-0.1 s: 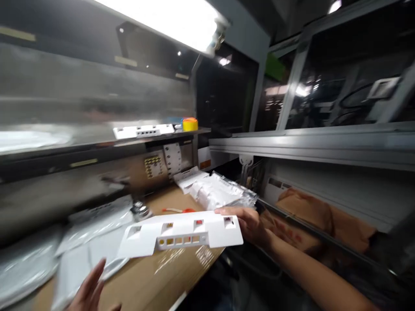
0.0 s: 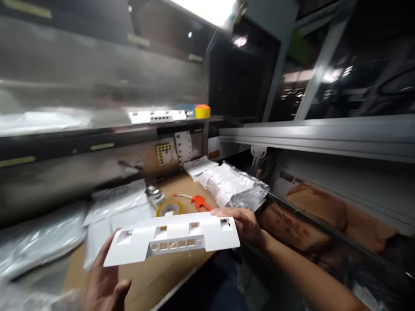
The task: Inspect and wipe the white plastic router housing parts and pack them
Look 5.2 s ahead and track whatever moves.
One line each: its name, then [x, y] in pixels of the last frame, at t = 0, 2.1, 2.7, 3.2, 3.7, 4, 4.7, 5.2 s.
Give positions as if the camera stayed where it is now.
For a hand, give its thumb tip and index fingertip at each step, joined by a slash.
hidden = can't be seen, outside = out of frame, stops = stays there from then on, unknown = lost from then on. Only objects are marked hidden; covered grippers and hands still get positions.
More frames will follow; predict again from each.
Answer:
white router housing: [174, 238] hidden [111, 285] [97, 297] [123, 286] [128, 284] [134, 282] [133, 291]
small white wipe: [169, 213] [171, 212] [170, 210] [115, 301] [192, 230] [192, 229] [193, 227] [193, 225]
right hand: [230, 223]/[218, 215] [171, 213]/[172, 214] [164, 218]/[165, 210] [128, 301]/[117, 299] [191, 225]/[186, 227] [186, 230]/[184, 230] [186, 232]/[185, 231] [193, 225]/[192, 223]

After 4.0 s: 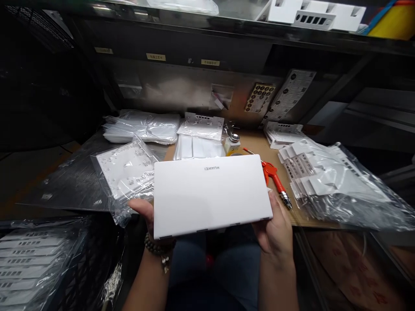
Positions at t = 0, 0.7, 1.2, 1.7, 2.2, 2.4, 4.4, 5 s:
white router housing: [211, 194] [212, 194] [208, 199] [224, 198] [227, 188] [225, 188] [183, 182] [185, 187]
small white wipe: [273, 193] [277, 191] [280, 190] [285, 194] [285, 193] [277, 190] [258, 186] [245, 195]
left hand: [129, 199]/[172, 167] [139, 192]/[181, 174] [175, 185]/[178, 181] [194, 202]/[198, 197] [166, 172]/[183, 166] [177, 171]/[203, 170] [143, 193]/[151, 162] [142, 194]/[149, 163]
right hand: [270, 190]/[259, 186] [267, 191]/[258, 188] [284, 190]/[278, 187] [292, 190]/[276, 190] [290, 189]/[275, 197] [281, 185]/[271, 192] [258, 191]/[257, 185] [252, 198]/[249, 192]

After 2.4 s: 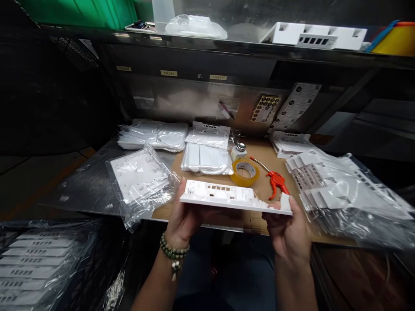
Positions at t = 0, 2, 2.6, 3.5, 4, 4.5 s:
white router housing: [232, 198] [191, 190] [193, 195] [208, 203] [218, 209] [232, 207]
small white wipe: [285, 202] [266, 197] [251, 205] [264, 171] [268, 174] [243, 170]
left hand: [185, 178]/[211, 178] [154, 199]/[161, 169] [153, 200]/[160, 170] unknown
right hand: [290, 197]/[280, 204] [266, 202]/[265, 196] [260, 209]/[257, 203] [274, 176]/[269, 171] [274, 178]/[272, 173] [252, 175]/[249, 168]

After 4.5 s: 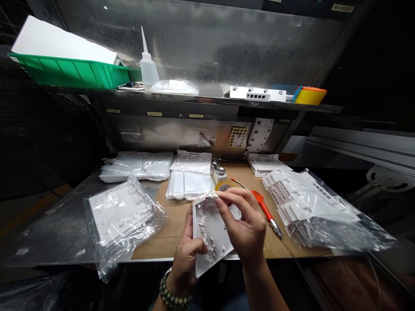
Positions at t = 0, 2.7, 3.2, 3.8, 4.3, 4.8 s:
white router housing: [212, 232] hidden hidden [196, 253] [267, 233] [268, 230]
small white wipe: [215, 195] [225, 194] stops
orange air blow gun: [259, 200] hidden [251, 245] [235, 182] stops

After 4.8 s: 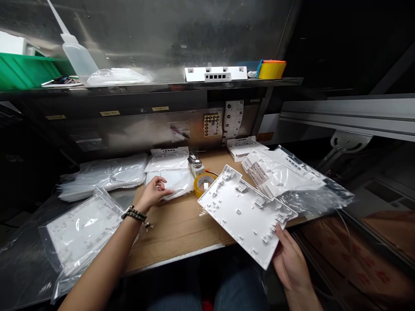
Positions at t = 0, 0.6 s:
white router housing: [246, 213] [195, 204]
left hand: [174, 190]/[165, 183] [166, 187]/[169, 190]
right hand: [274, 223]/[268, 215] [209, 221]/[206, 217]

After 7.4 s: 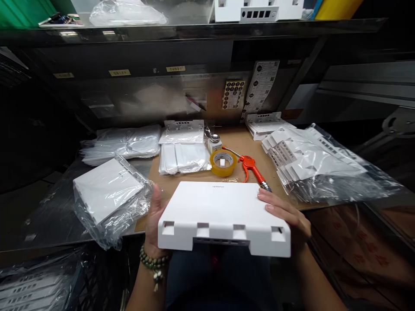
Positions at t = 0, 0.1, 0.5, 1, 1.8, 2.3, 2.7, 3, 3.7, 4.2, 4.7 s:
white router housing: [224, 216] [218, 205] [206, 199] [205, 201] [206, 203] [208, 203] [208, 216] [207, 245] [211, 248] [207, 252] [211, 214]
left hand: [158, 185]/[194, 184] [162, 185]/[194, 189] [143, 192]/[178, 181] [136, 198]/[171, 178] [144, 203]/[183, 189] [158, 196]/[176, 186] [161, 200]/[166, 184] unknown
right hand: [272, 220]/[268, 208] [268, 211]/[264, 202] [262, 215]/[258, 193] [258, 215]/[257, 195] [260, 217]/[259, 198] [262, 220]/[260, 201] [270, 199]/[263, 180] [285, 194]/[271, 169] [285, 200]/[276, 173] [280, 200]/[271, 172] [265, 199]/[261, 189]

